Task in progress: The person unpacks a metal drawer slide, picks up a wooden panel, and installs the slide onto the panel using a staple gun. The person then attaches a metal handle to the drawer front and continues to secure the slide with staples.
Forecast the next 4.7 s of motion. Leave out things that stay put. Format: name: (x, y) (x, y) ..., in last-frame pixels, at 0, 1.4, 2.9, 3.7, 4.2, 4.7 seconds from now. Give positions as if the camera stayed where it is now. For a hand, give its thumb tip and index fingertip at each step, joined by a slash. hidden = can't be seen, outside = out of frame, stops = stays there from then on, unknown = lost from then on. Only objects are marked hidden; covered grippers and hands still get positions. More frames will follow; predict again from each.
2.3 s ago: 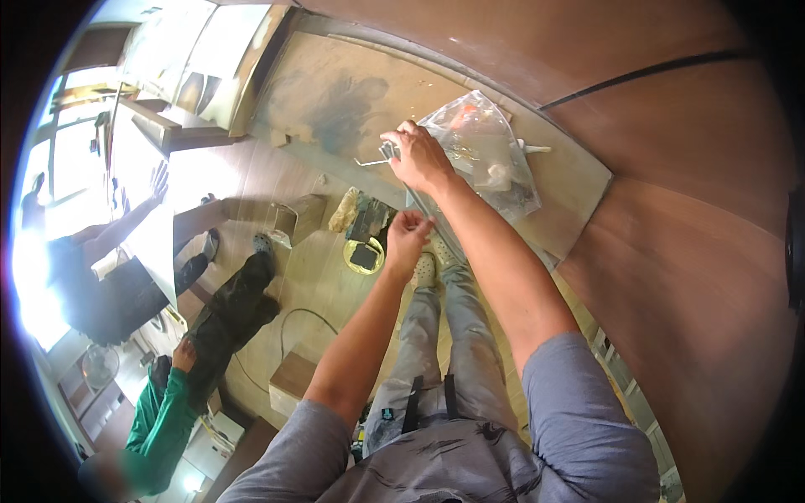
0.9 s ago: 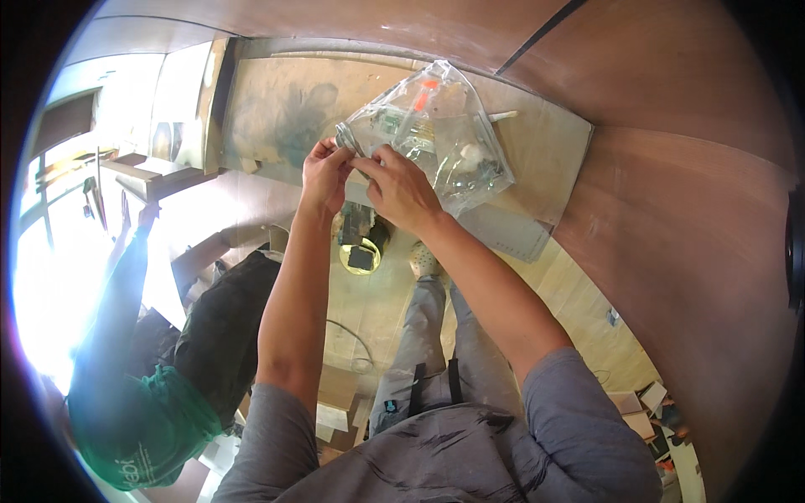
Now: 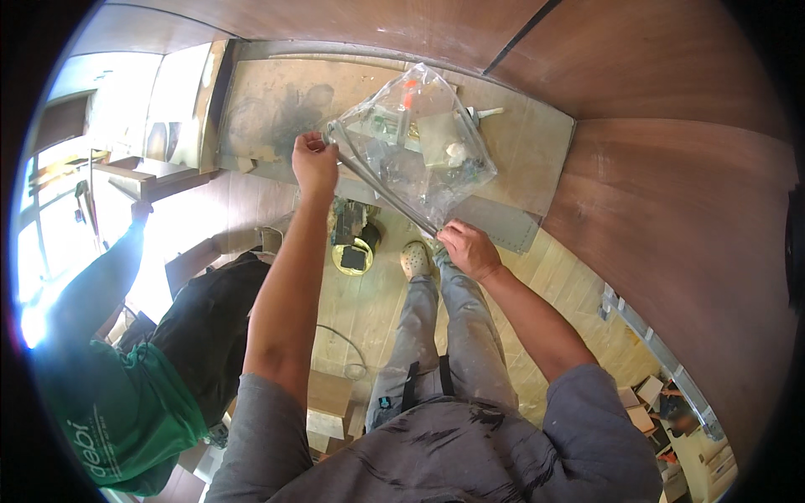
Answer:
clear plastic zipper bag of tools: (413, 145) (417, 157) (431, 133) (443, 154) stops
black and silver plier-style punch tool: hidden hidden (336, 270) (424, 359) (462, 416) (529, 426)
left hand: (330, 144)/(319, 135) (455, 193)/(459, 187) (334, 294)/(335, 278) (393, 389)/(404, 371) (441, 428)/(446, 422) (443, 474)/(446, 469)
right hand: (440, 239)/(442, 239) (465, 223)/(469, 221) (506, 145)/(515, 145) (451, 331)/(421, 337) (457, 428)/(442, 409) (516, 432)/(517, 422)

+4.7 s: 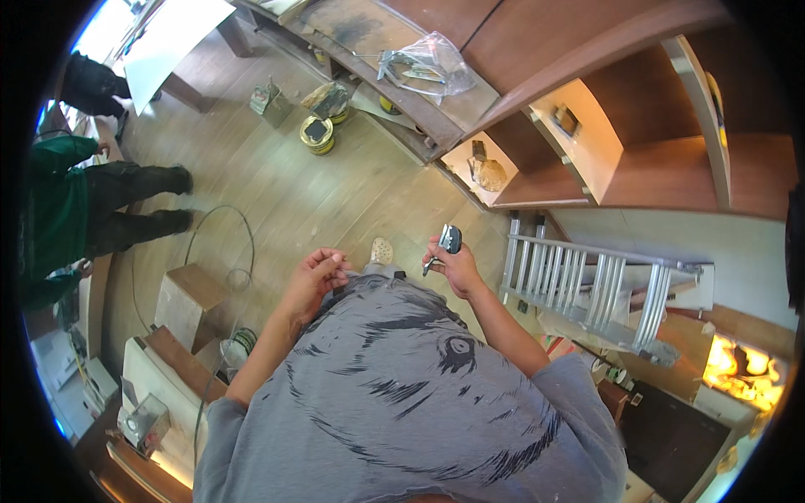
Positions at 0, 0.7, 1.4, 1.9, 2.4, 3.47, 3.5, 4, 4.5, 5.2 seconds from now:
black and silver plier-style punch tool: (445, 244) (414, 292) (424, 297) (402, 305) (422, 318) (460, 223) (457, 218) (450, 244) (423, 234) (424, 280)
left hand: (336, 255)/(340, 256) (292, 300)/(297, 302) (306, 289)/(312, 291) (299, 288)/(304, 291) (312, 296)/(316, 298) outside outside (462, 496)/(445, 495) outside outside/(322, 501)
right hand: (431, 244)/(432, 240) (392, 294)/(397, 289) (397, 297)/(405, 295) (381, 321)/(381, 299) (416, 333)/(405, 308) (468, 244)/(454, 229) (463, 235)/(448, 219) (463, 256)/(449, 249) (428, 251)/(423, 241) (435, 296)/(431, 291)

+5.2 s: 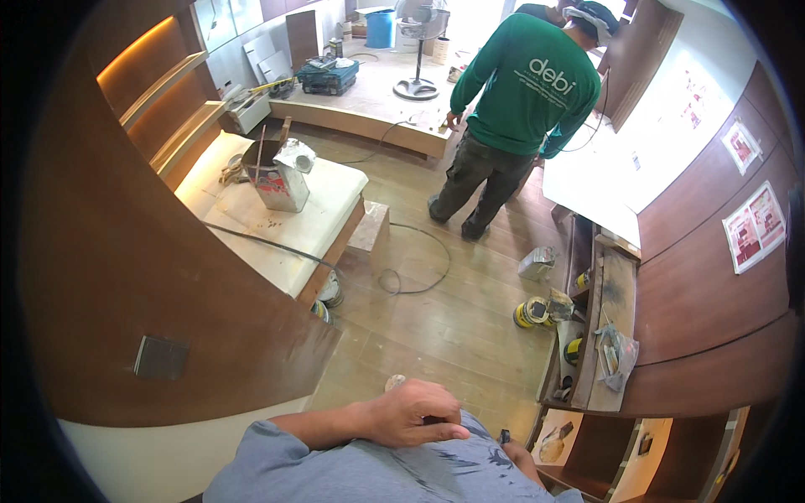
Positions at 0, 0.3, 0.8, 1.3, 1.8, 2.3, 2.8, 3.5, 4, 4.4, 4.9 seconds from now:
black and silver plier-style punch tool: (504, 438) (496, 438) (501, 446) (496, 479) (409, 481) (347, 433) (316, 502) outside outside outside outside
left hand: (465, 439)/(443, 431) (461, 434)/(443, 426) (533, 447)/(517, 442) (617, 458)/(591, 443) (629, 443)/(620, 426) outside (475, 496)/(477, 486) outside outside unknown
right hand: (496, 451)/(496, 447) (486, 449)/(486, 444) (491, 451)/(492, 448) (488, 473)/(483, 478) (408, 467)/(400, 469) (359, 420)/(353, 417) (330, 497)/(319, 491) outside outside outside outside

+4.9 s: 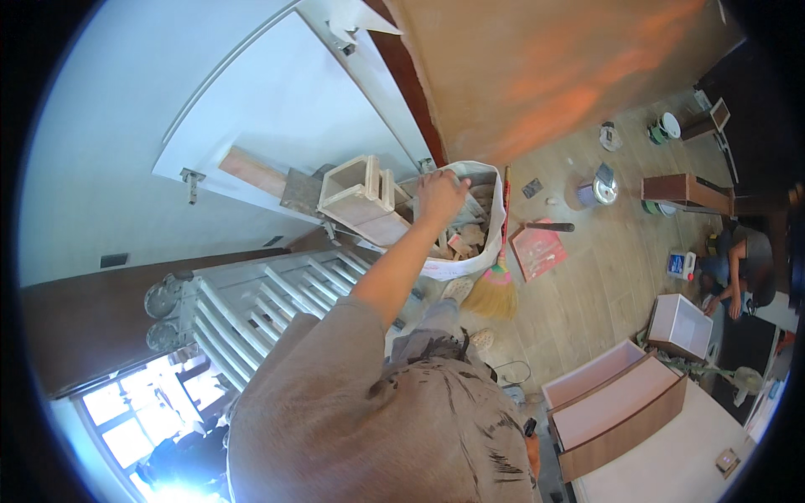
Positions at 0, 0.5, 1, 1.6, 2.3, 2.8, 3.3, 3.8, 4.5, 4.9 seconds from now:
black and silver plier-style punch tool: (530, 429) (557, 391) (562, 396) (546, 399) (559, 413) (583, 460) (650, 422) (716, 387) (778, 286) (784, 246)
thin wood-grain laminate strip: (303, 192) (303, 192) (306, 188) (99, 346) (468, 460) (579, 465) (702, 393) (764, 292) (779, 215) (768, 192)
left hand: (466, 185)/(452, 178) (327, 179)/(317, 192) (300, 194)/(301, 211) unknown
right hand: (519, 425)/(524, 419) (544, 396)/(549, 389) (550, 401)/(553, 394) (536, 401)/(539, 396) (551, 412)/(553, 406) (582, 458)/(581, 453) (651, 420)/(654, 413) (717, 384)/(720, 374) (780, 281)/(780, 274) (782, 241)/(782, 233)

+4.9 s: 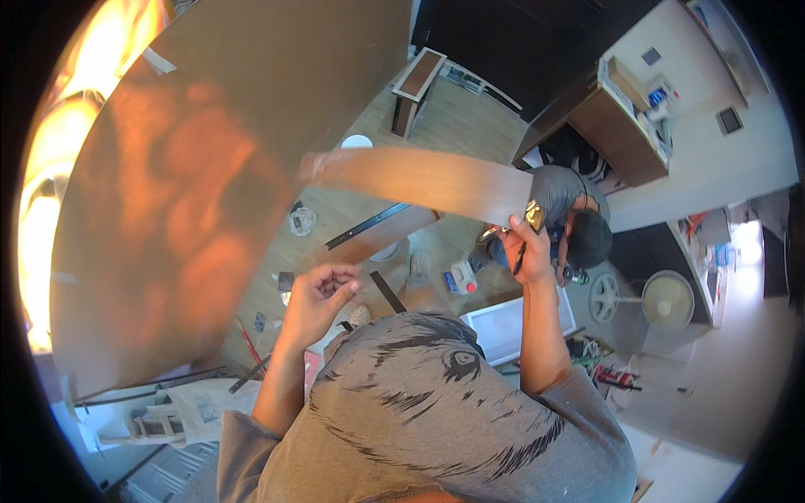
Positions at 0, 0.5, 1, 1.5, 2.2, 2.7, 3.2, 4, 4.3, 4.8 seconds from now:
black and silver plier-style punch tool: (530, 223) (480, 134) (492, 146) (463, 104) (353, 115) (277, 156) (324, 208) (318, 272) (344, 235) (380, 163)
thin wood-grain laminate strip: (421, 176) (415, 193) (399, 155) (422, 135) (408, 237) (324, 225) (375, 262) (314, 275) (342, 242) (431, 149)
left hand: (357, 288)/(356, 269) (437, 156)/(413, 151) (404, 115)/(375, 114) (406, 100)/(379, 112) (365, 129)/(349, 149) (447, 159)/(464, 152) (447, 86)/(445, 84) (375, 167)/(376, 175) (373, 178)/(373, 188) (411, 139)/(423, 155)
right hand: (516, 221)/(513, 201) (477, 137)/(461, 134) (498, 157)/(473, 140) (470, 108)/(445, 110) (371, 119)/(347, 132) (280, 165)/(278, 181) (330, 224)/(329, 237) (311, 273)/(321, 292) (328, 227)/(344, 239) (385, 153)/(395, 172)

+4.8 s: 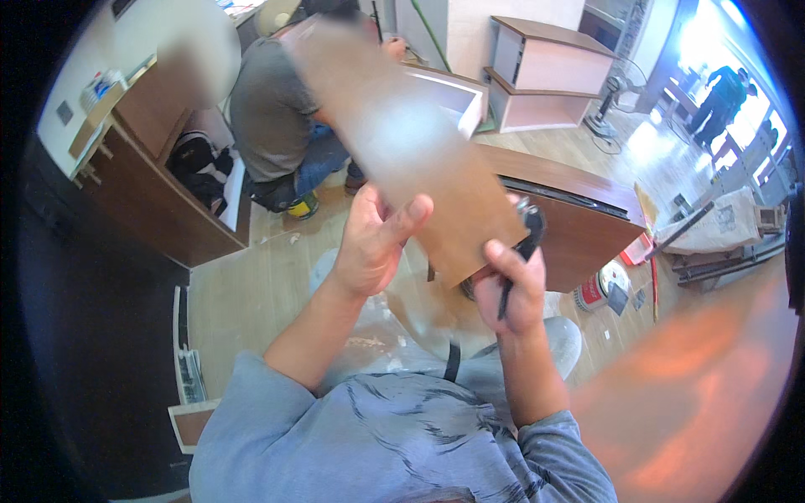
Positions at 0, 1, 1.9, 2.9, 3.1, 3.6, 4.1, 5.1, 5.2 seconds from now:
black and silver plier-style punch tool: (525, 235) (408, 299) (395, 309) (379, 319) (388, 309) stops
thin wood-grain laminate strip: (405, 145) (287, 224) (304, 223) (300, 244) (313, 237) (322, 241) (333, 242) stops
left hand: (427, 199)/(431, 160) (323, 253)/(313, 238) (354, 267)/(348, 258) (351, 290)/(344, 278) (353, 277)/(349, 269) (349, 270)/(345, 257) (356, 274)/(347, 259) (363, 279)/(355, 266) (363, 279)/(355, 266)
right hand: (498, 246)/(500, 201) (404, 318)/(379, 290) (396, 326)/(377, 317) (373, 332)/(380, 341) (392, 316)/(378, 325) (400, 333)/(375, 319) (401, 332)/(380, 322) (397, 329)/(390, 329) (397, 329)/(390, 329)

